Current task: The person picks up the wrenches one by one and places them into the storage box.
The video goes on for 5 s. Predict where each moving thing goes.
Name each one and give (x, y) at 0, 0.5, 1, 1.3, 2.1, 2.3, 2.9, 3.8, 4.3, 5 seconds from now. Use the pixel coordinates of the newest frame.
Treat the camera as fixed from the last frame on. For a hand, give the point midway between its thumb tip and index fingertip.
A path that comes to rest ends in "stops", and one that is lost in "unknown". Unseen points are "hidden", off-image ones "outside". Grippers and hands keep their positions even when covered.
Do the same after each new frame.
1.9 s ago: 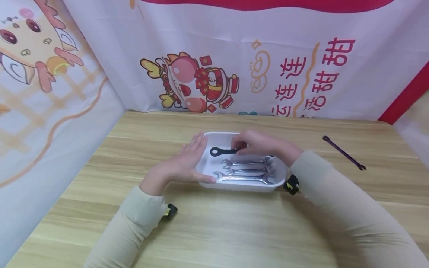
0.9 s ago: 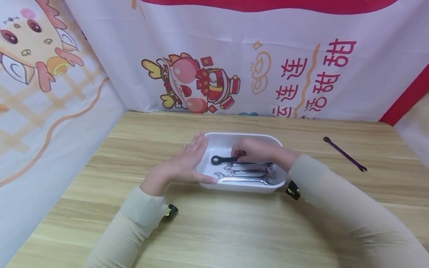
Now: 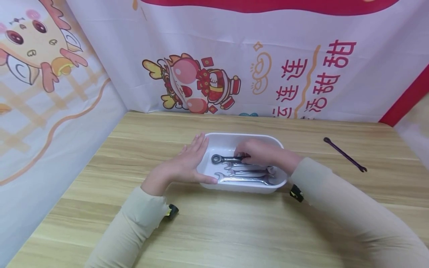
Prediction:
right hand: (234, 161) (234, 160) (237, 160) (241, 162) (244, 162) (246, 160) (250, 157) (266, 142) (282, 134) (308, 127)

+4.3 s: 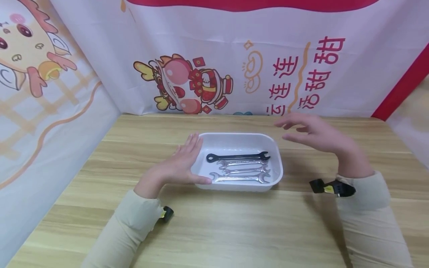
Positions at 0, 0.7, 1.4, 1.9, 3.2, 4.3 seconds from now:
right hand: (275, 132) (300, 124) (315, 130) (320, 140) (323, 145) (327, 152)

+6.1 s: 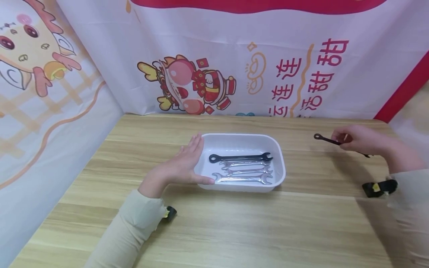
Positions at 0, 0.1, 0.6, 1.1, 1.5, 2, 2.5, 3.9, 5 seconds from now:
slim dark purple wrench: (342, 145) (339, 144) (326, 140) (310, 137) (295, 137) (281, 140) (266, 140) (246, 154) hidden
right hand: (330, 146) (328, 145) (315, 141) (298, 138) (285, 139) (269, 141) (256, 141) (237, 155) unknown

